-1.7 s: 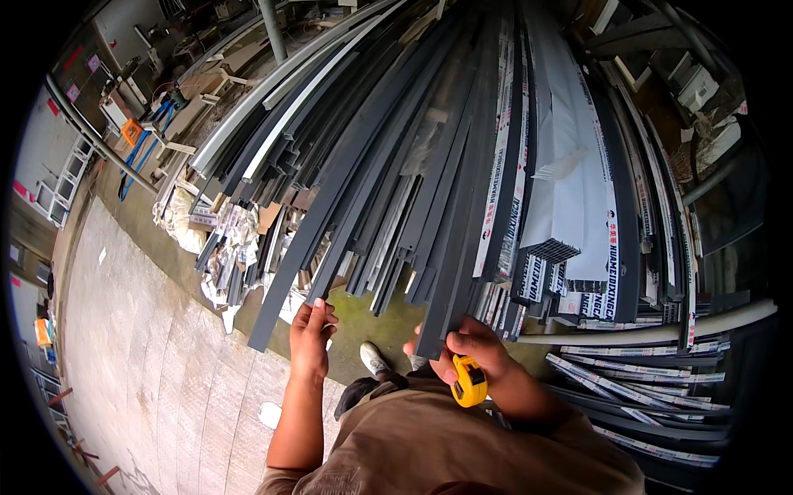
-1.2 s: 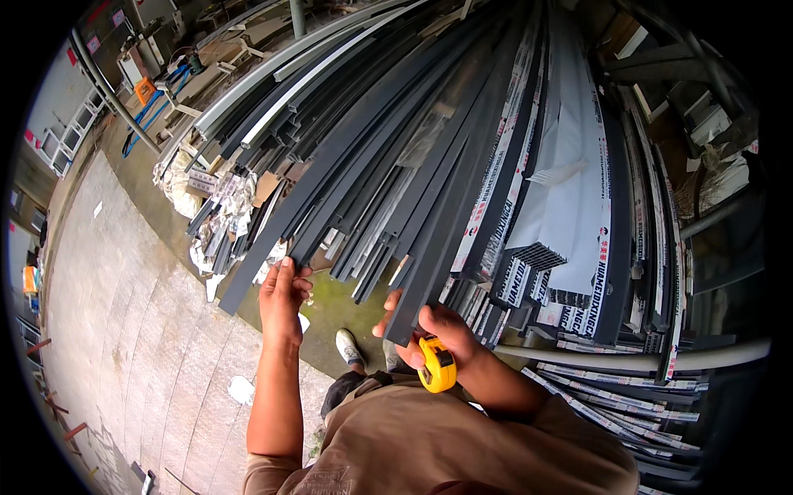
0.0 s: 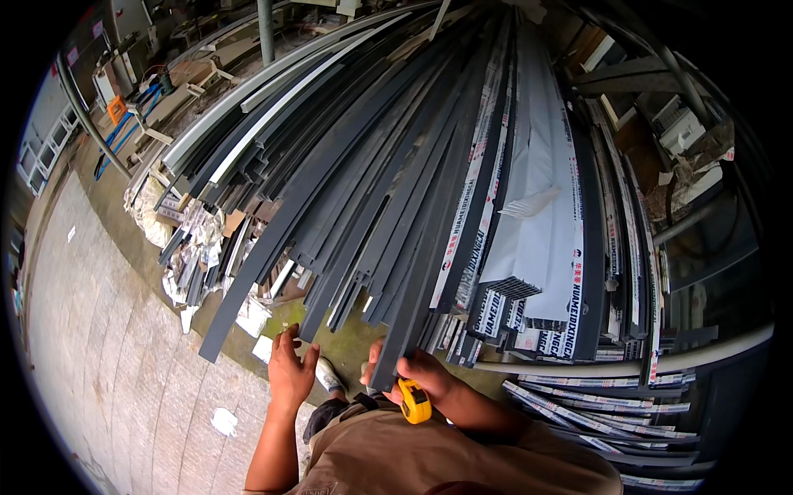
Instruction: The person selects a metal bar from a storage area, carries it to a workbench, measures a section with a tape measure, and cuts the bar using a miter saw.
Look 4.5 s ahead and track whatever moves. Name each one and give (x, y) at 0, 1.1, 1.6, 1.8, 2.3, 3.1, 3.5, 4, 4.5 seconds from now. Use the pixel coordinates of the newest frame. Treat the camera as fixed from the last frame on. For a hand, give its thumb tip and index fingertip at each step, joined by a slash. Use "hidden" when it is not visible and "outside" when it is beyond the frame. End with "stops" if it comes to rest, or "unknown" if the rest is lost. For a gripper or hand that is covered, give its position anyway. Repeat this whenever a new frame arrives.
yellow tape measure: (414, 402) (461, 429) (459, 428) (458, 428) (455, 426) (467, 430) (471, 431) (455, 423) (445, 420)
long dark grey metal bar: (436, 229) (488, 241) (487, 244) (481, 248) (479, 245) (494, 243) (500, 236) (483, 232) (474, 230)
dark grey metal bar with a hole at its end: (365, 217) (365, 217) (365, 217) (365, 217) (365, 217) (365, 217) (390, 206) (376, 219) (377, 211)
wide dark grey metal channel: (297, 198) (325, 175) (285, 161) (286, 170) (311, 197) (320, 173) (318, 185) (319, 202) (289, 244)
left hand: (312, 346)/(298, 330) (245, 301)/(234, 273) (225, 252)/(211, 228) (238, 262)/(226, 228) (281, 288)/(274, 266) (275, 273)/(279, 236) (337, 313)/(343, 274) (309, 310)/(290, 266) (331, 328)/(319, 287)
right hand: (407, 365)/(375, 360) (460, 403)/(435, 399) (462, 402)/(443, 397) (460, 401)/(445, 395) (455, 399)/(441, 395) (466, 404)/(444, 402) (475, 406)/(448, 399) (450, 397)/(427, 393) (437, 391)/(419, 390)

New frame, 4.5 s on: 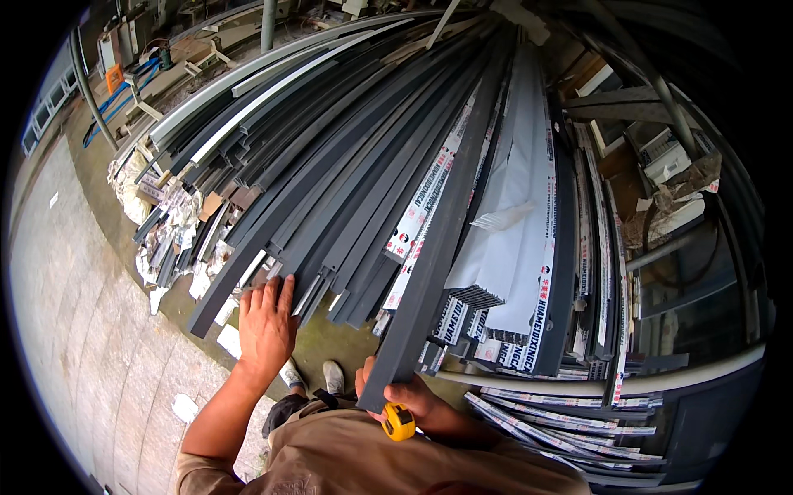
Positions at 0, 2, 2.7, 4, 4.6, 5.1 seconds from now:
yellow tape measure: (398, 422) (362, 417) (361, 402) (324, 419) (318, 413) (320, 413)
long dark grey metal bar: (444, 235) (397, 262) (393, 262) (341, 299) (321, 307) (319, 310)
dark grey metal bar with a hole at its end: (351, 208) (334, 231) (333, 229) (292, 334) (252, 355) (237, 360)
left hand: (294, 319)/(286, 277) (278, 320)/(283, 301) (286, 292)/(291, 283) (270, 414)/(260, 386) (265, 406)/(265, 389) (264, 404)/(267, 390)
right hand: (391, 392)/(375, 389) (347, 395)/(325, 387) (347, 377)/(343, 378) (281, 395)/(292, 409) (285, 372)/(290, 380) (289, 368)/(293, 376)

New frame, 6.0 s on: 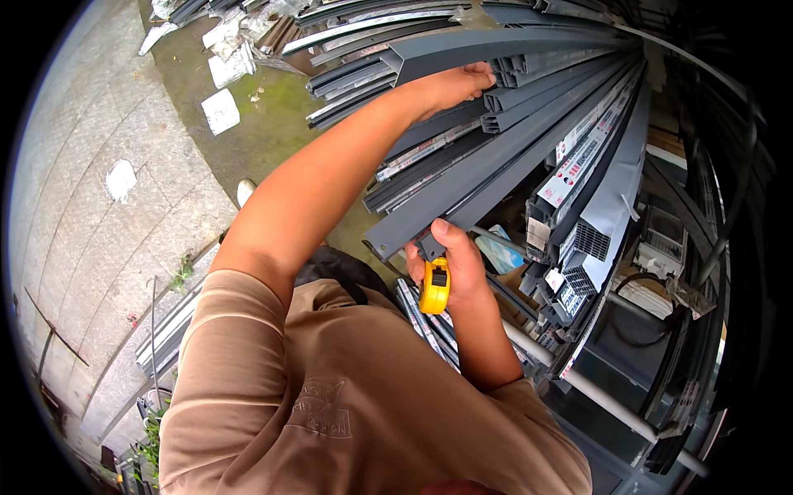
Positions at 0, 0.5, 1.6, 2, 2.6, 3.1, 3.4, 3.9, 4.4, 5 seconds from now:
yellow tape measure: (435, 286) (435, 286) (488, 302) (520, 192) (532, 217) (542, 239) (514, 290) (487, 277) (482, 263) (456, 283)
long dark grey metal bar: (514, 176) (510, 175) (484, 206) (484, 206) (484, 206) (484, 206) (484, 206) (519, 181) (523, 187) (511, 198)
left hand: (496, 83)/(493, 79) (502, 82)/(495, 86) (465, 94)/(472, 84) (460, 92)/(470, 82) (465, 85)/(473, 82) (465, 93)/(465, 84) (470, 98)/(461, 86) (465, 82)/(449, 86) (394, 207)/(410, 202) (450, 223)/(427, 211)
right hand: (443, 219)/(412, 230) (436, 222)/(409, 233) (478, 244)/(476, 248) (507, 126)/(524, 99) (497, 106)/(504, 90) (541, 171)/(556, 155) (511, 231)/(521, 219) (502, 214)/(471, 204) (491, 200)/(477, 213) (457, 219)/(446, 228)

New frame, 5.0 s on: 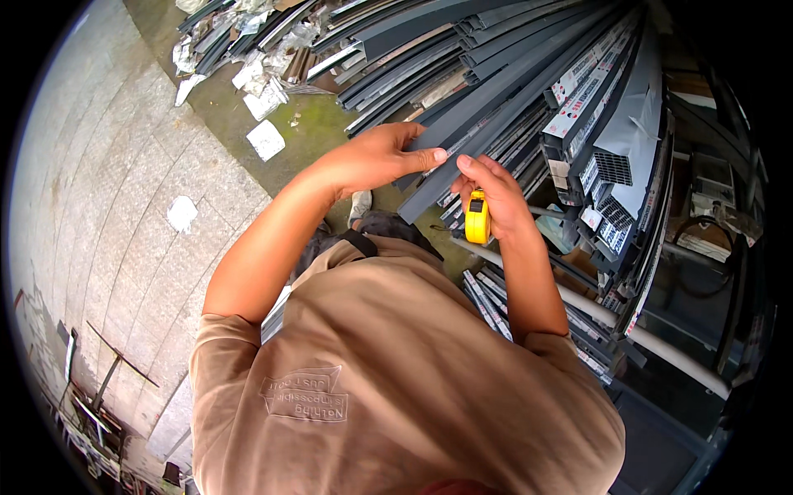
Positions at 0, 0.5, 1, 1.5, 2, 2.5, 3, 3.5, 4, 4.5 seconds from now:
yellow tape measure: (477, 218) (486, 220) (473, 211) (461, 201) (466, 196) (499, 172) (488, 144) (404, 106) (262, 119) outside
long dark grey metal bar: (498, 126) (511, 129) (501, 116) (500, 101) (505, 98) (533, 73) (502, 82) (414, 17) (80, 155) hidden
left hand: (445, 152)/(435, 157) (435, 131)/(433, 155) (444, 154)/(434, 167) (453, 161)/(422, 160) (465, 152)/(445, 172) (487, 125)/(478, 172) (332, 221)/(322, 225) (88, 384)/(72, 352) (57, 247)/(32, 252) unknown
right hand: (461, 157)/(459, 172) (474, 162)/(464, 169) (463, 144)/(460, 164) (453, 130)/(452, 154) (471, 116)/(457, 146) (532, 79)/(477, 97) (532, 51)/(461, 54) outside/(357, 12) outside/(161, 34) outside

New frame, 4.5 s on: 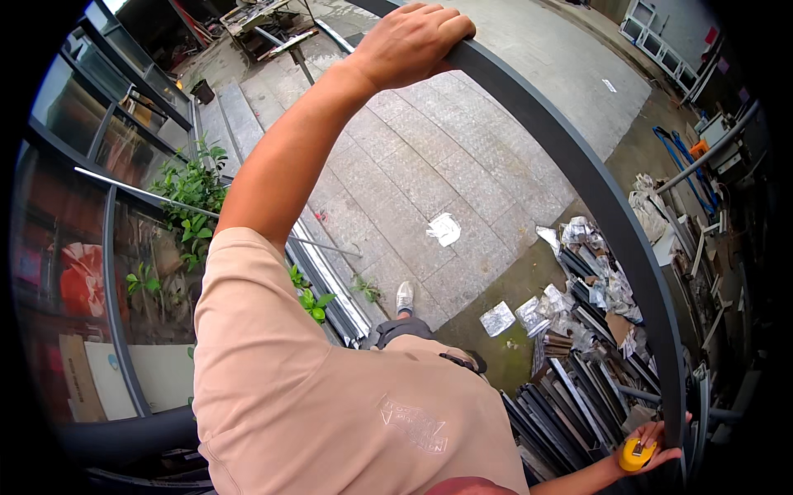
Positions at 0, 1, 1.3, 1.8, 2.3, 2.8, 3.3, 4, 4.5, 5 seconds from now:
yellow tape measure: (637, 453) (448, 92) (454, 108) (360, 58) (319, 34) (297, 27) (269, 42) (247, 35) (261, 49) (251, 41)
long dark grey metal bar: (595, 179) (454, 44) (406, 30) (355, 20) (321, 11) (306, 8) (272, 18) (249, 18) stops
left hand: (454, 53)/(464, 30) outside/(415, 6) outside (318, 9)/(336, 11) (319, 7)/(333, 9) outside/(301, 1) (259, 9)/(262, 10) (250, 15)/(252, 17) stops
right hand: (677, 448)/(688, 408) (479, 51)/(469, 50) (486, 64)/(492, 65) (380, 25)/(379, 26) (330, 10)/(333, 13) (309, 3)/(315, 8) (282, 19)/(290, 25) (257, 20)/(262, 24) (273, 32)/(264, 43) (263, 29)/(264, 34)

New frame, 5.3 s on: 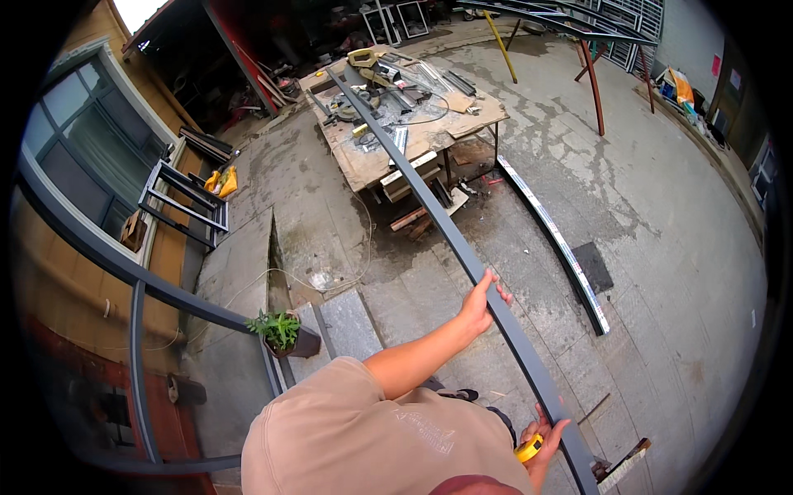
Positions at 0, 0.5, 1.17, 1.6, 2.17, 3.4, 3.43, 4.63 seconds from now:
yellow tape measure: (529, 448) (488, 382) (503, 364) (512, 365) (525, 384) (328, 199) (322, 195) (272, 131)
long dark grey metal bar: (483, 282) (497, 340) (521, 352) (520, 333) (474, 268) (484, 197) stops
left hand: (488, 271)/(495, 280) (404, 175)/(412, 188) (424, 183)/(439, 200) (450, 256)/(445, 263) (383, 326)/(380, 331) (325, 184)/(343, 189) (319, 182)/(337, 186) (266, 133)/(275, 133)
right hand: (574, 422)/(561, 401) (527, 365)/(514, 351) (536, 345)/(526, 336) (544, 351)/(535, 341) (549, 361)/(528, 359) (324, 176)/(326, 178) (318, 173)/(321, 174) (268, 130)/(272, 128)

